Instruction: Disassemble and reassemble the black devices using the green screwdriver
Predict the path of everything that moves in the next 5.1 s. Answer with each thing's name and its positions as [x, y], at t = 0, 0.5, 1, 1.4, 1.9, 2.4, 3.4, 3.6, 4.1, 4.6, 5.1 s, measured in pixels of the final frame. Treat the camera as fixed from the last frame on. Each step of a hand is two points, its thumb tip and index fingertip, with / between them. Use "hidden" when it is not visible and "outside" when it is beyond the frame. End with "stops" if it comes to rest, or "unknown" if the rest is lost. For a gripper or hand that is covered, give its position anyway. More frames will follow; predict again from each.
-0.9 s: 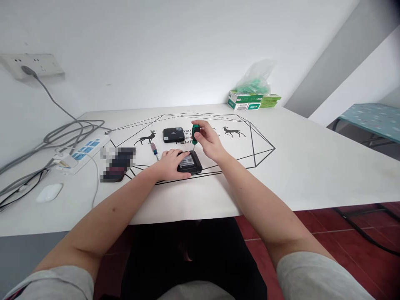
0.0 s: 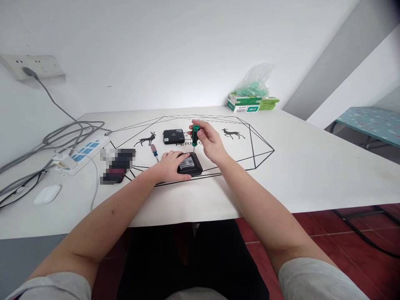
left hand: [192, 178]/[190, 155] [191, 178]/[190, 156] [191, 179]/[190, 156] [191, 179]/[187, 155] [186, 181]/[186, 156] [187, 184]/[189, 162] [189, 170]/[191, 167] [186, 163]/[188, 163] [185, 162]/[185, 164] [181, 154]/[180, 157] [192, 179]/[187, 158]
right hand: [198, 131]/[192, 125] [194, 132]/[196, 128] [200, 130]/[191, 127] [188, 134]/[195, 127] [200, 130]/[190, 126] [188, 136]/[194, 131] [187, 134]/[194, 128] [191, 131]/[188, 127] [197, 134]/[191, 132] [200, 133]/[197, 127] [192, 136]/[198, 127]

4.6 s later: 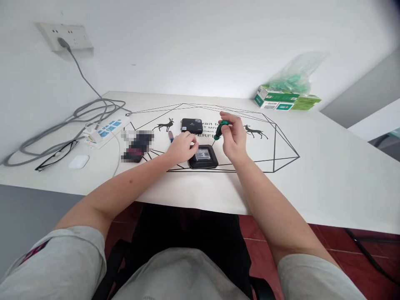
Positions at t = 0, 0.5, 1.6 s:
green and black screwdriver: [219, 131] [219, 127] [226, 125]
left hand: [196, 144]/[195, 147] [204, 170]/[201, 149] [201, 154]/[200, 148]
right hand: [223, 126]/[220, 119] [213, 128]/[221, 119] [221, 123]/[231, 112]

